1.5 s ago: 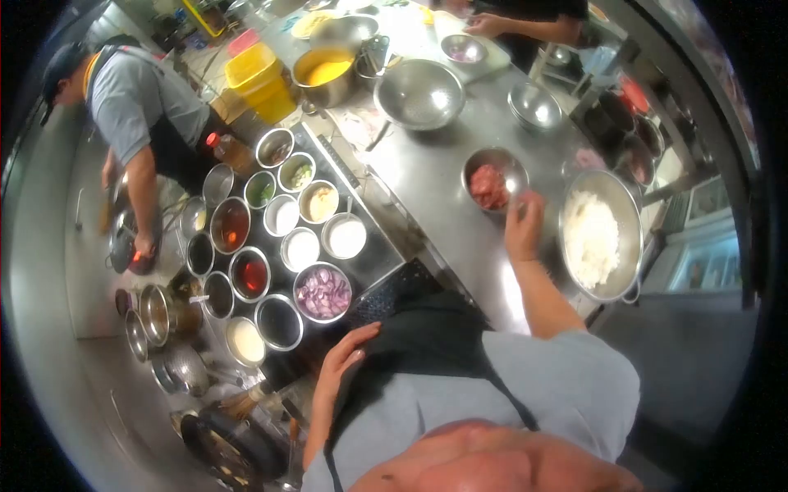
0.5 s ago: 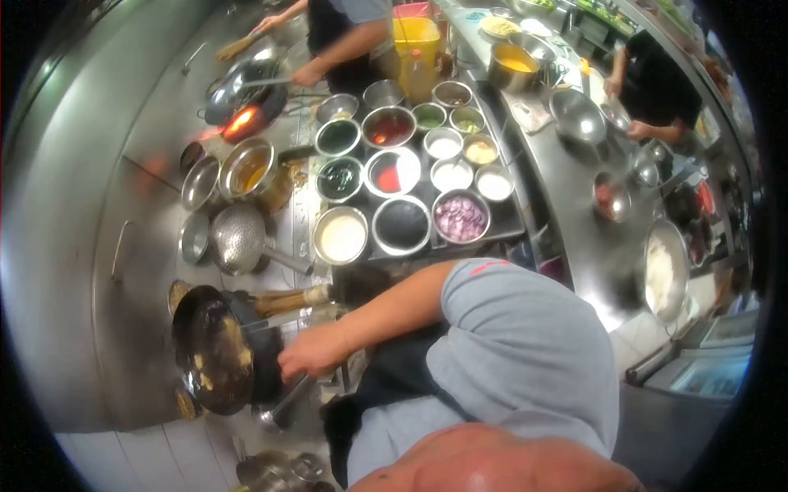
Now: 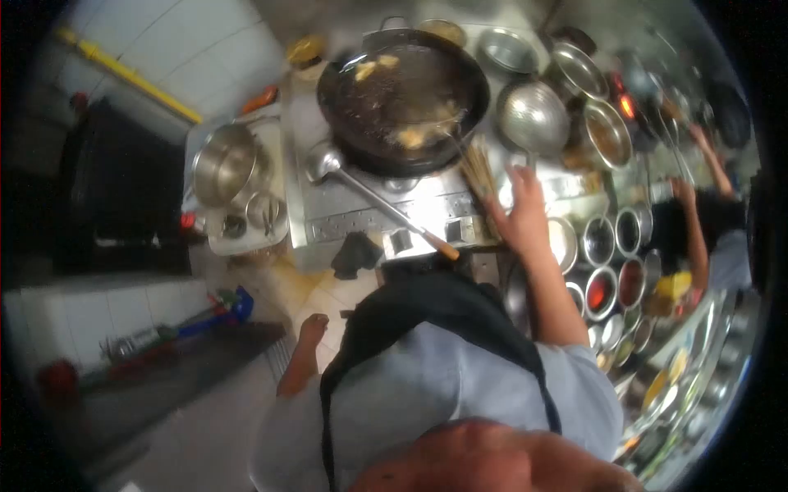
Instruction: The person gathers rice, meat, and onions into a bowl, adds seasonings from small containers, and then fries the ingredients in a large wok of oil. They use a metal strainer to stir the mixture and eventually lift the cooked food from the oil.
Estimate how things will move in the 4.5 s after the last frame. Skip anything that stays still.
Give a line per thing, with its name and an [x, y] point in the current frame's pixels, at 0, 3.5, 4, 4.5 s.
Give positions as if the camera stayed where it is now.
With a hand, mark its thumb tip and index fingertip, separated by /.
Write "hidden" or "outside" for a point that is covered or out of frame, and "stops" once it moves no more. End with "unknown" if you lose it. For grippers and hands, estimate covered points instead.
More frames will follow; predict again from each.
wire mesh strainer: [419, 108] [397, 73] [400, 84] [422, 91]
golden fried food pieces: [412, 121] [412, 121] [412, 121] [397, 104]
right hand: [500, 190]/[516, 161] [552, 109]/[541, 91] [574, 134]/[563, 118] [532, 132]/[527, 125]

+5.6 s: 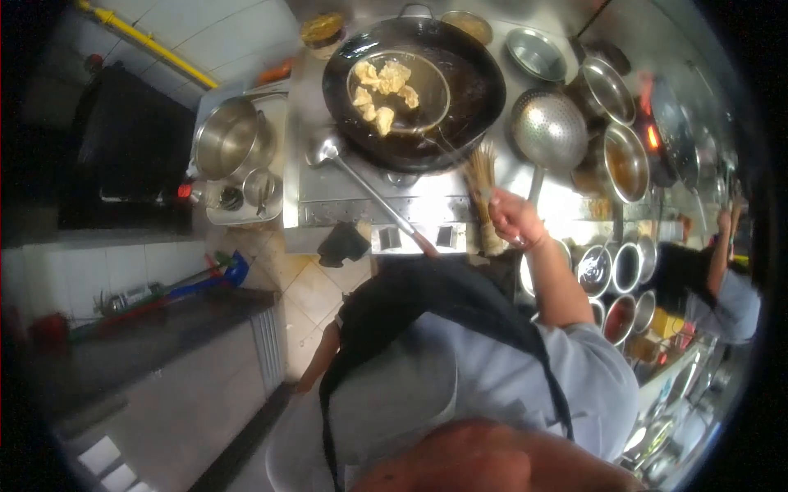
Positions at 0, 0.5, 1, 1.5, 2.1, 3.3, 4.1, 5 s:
steel bowl of raw meat: hidden hidden hidden [524, 486] [499, 488] [493, 480] stops
wire mesh strainer: [399, 93] [568, 102] [603, 103] [612, 88] [612, 88] hidden [611, 97] [443, 103]
small steel onion bowl: hidden hidden hidden hidden outside outside [374, 234] [382, 27]
sliced onion rings: hidden hidden hidden hidden [520, 491] outside [354, 204] [423, 86]
golden fried food pieces: [383, 92] [554, 94] [540, 135] stops
left hand: [344, 322]/[343, 323] [343, 305]/[343, 306] [344, 294]/[345, 295] [394, 270]/[399, 266] [500, 382]/[502, 379] [530, 430]/[531, 423] [344, 245]/[351, 245] [368, 62]/[356, 66]
right hand: [496, 197]/[483, 189] [599, 232]/[593, 220] [600, 224]/[606, 212] [597, 191]/[592, 186] [487, 487]/[487, 480] outside [605, 138]/[598, 139] [496, 198]/[490, 206]

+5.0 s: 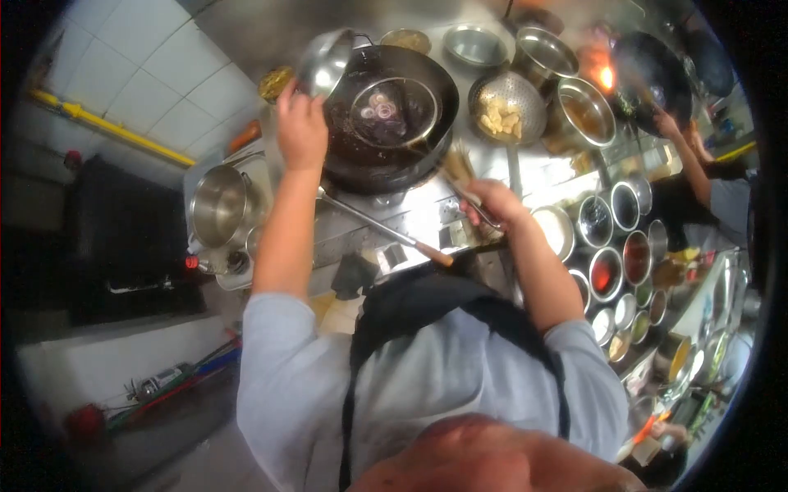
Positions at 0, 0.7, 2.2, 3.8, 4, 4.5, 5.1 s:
wire mesh strainer: [394, 112] [608, 341] [386, 142] [369, 105] [373, 87] [379, 107] [351, 119]
small steel onion bowl: [324, 64] [608, 382] hidden hidden hidden hidden hidden
sliced onion rings: [380, 107] [369, 100] [369, 100] [369, 100] [369, 100] [362, 94] [346, 102]
left hand: [322, 97]/[312, 103] [601, 369]/[596, 366] [355, 369]/[358, 369] [386, 357]/[388, 354] [390, 365]/[391, 362] [395, 377]/[396, 375] [388, 368]/[389, 367]
right hand: [472, 182]/[470, 191] [548, 394]/[546, 385] [456, 180]/[459, 184] [491, 137]/[479, 121] [502, 125]/[491, 111] [485, 147]/[474, 137] [446, 172]/[444, 171]

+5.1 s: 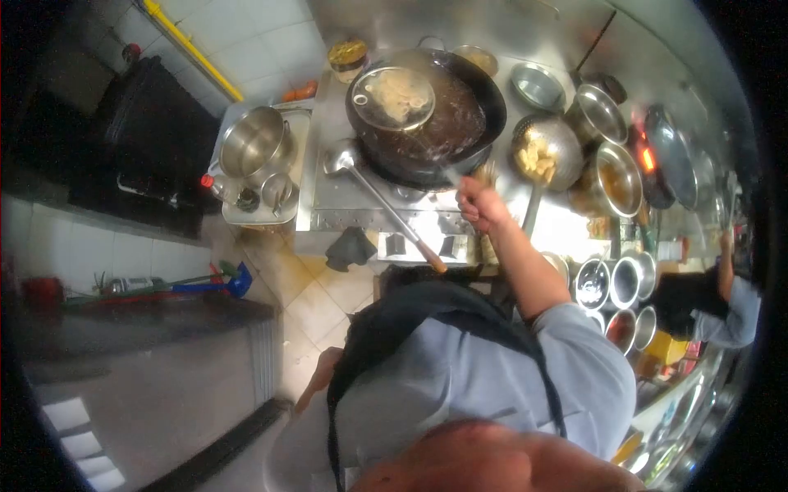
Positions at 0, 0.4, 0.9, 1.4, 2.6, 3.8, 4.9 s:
wire mesh strainer: [393, 98] [413, 72] [455, 95] [410, 102] [444, 116] [462, 123] outside
sliced onion rings: [396, 93] [421, 62] [470, 86] [421, 97] [448, 117] [471, 128] outside
left hand: [344, 353]/[346, 353] [332, 335]/[334, 335] [322, 312]/[325, 313] [322, 308]/[322, 310] [318, 304]/[318, 303] [328, 270]/[331, 269] [516, 480]/[521, 474]
right hand: [464, 182]/[462, 181] [473, 192]/[467, 185] [491, 222]/[489, 209] [464, 250]/[458, 236] [466, 243]/[465, 243] [475, 256]/[469, 246] outside

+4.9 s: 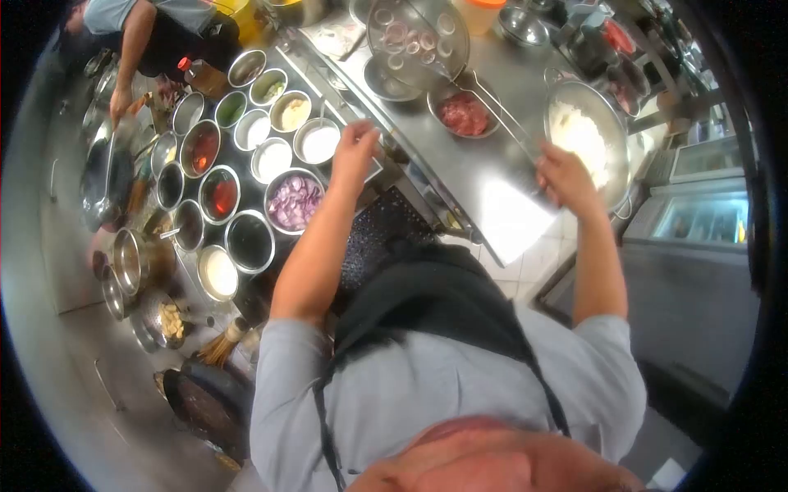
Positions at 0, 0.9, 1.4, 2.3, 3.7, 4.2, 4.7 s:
wire mesh strainer: [417, 39] [430, 27] [433, 22] [184, 488] [146, 341] [169, 430] [105, 346]
small steel onion bowl: [394, 77] [402, 67] [400, 60] hidden hidden hidden hidden
sliced onion rings: [411, 39] [403, 76] [399, 68] hidden hidden hidden hidden
left hand: [374, 133]/[369, 125] [385, 84]/[367, 71] [386, 147]/[381, 133] [323, 437]/[314, 432] [254, 400]/[248, 394] [265, 410]/[258, 405] [265, 416]/[259, 410]
right hand: [542, 159]/[534, 143] [550, 155]/[546, 141] [565, 157]/[560, 140] [182, 440]/[177, 441] [130, 313]/[133, 313] [207, 377]/[206, 377] [130, 334]/[131, 335]

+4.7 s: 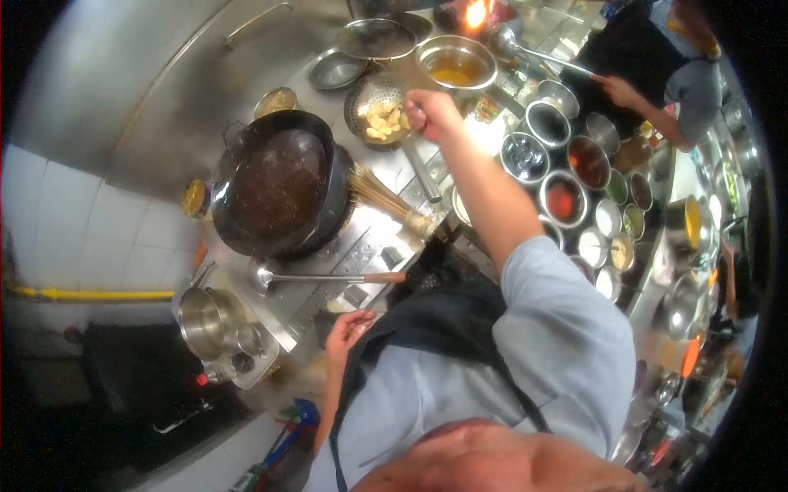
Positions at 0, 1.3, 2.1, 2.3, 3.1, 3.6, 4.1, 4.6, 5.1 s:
steel bowl of raw meat: [626, 383] [626, 383] [634, 358] [576, 310] [290, 431] [248, 372] [244, 294] [244, 277] [234, 291]
metal tongs: hidden hidden hidden hidden [247, 348] [234, 361] [252, 213] [251, 245] [263, 218]
left hand: [363, 322]/[364, 310] [398, 329]/[407, 322] [584, 340]/[585, 328] [543, 328]/[540, 312] [298, 450]/[296, 445] [257, 396]/[259, 396] [247, 320]/[249, 316] [248, 307]/[253, 310] [238, 314]/[242, 311]
right hand: [410, 91]/[410, 94] [452, 283]/[448, 277] [637, 372]/[638, 365] [603, 319]/[599, 312] [253, 348]/[253, 343] [243, 350]/[229, 348] [266, 199]/[262, 191] [261, 226]/[250, 222] [268, 208]/[272, 201]

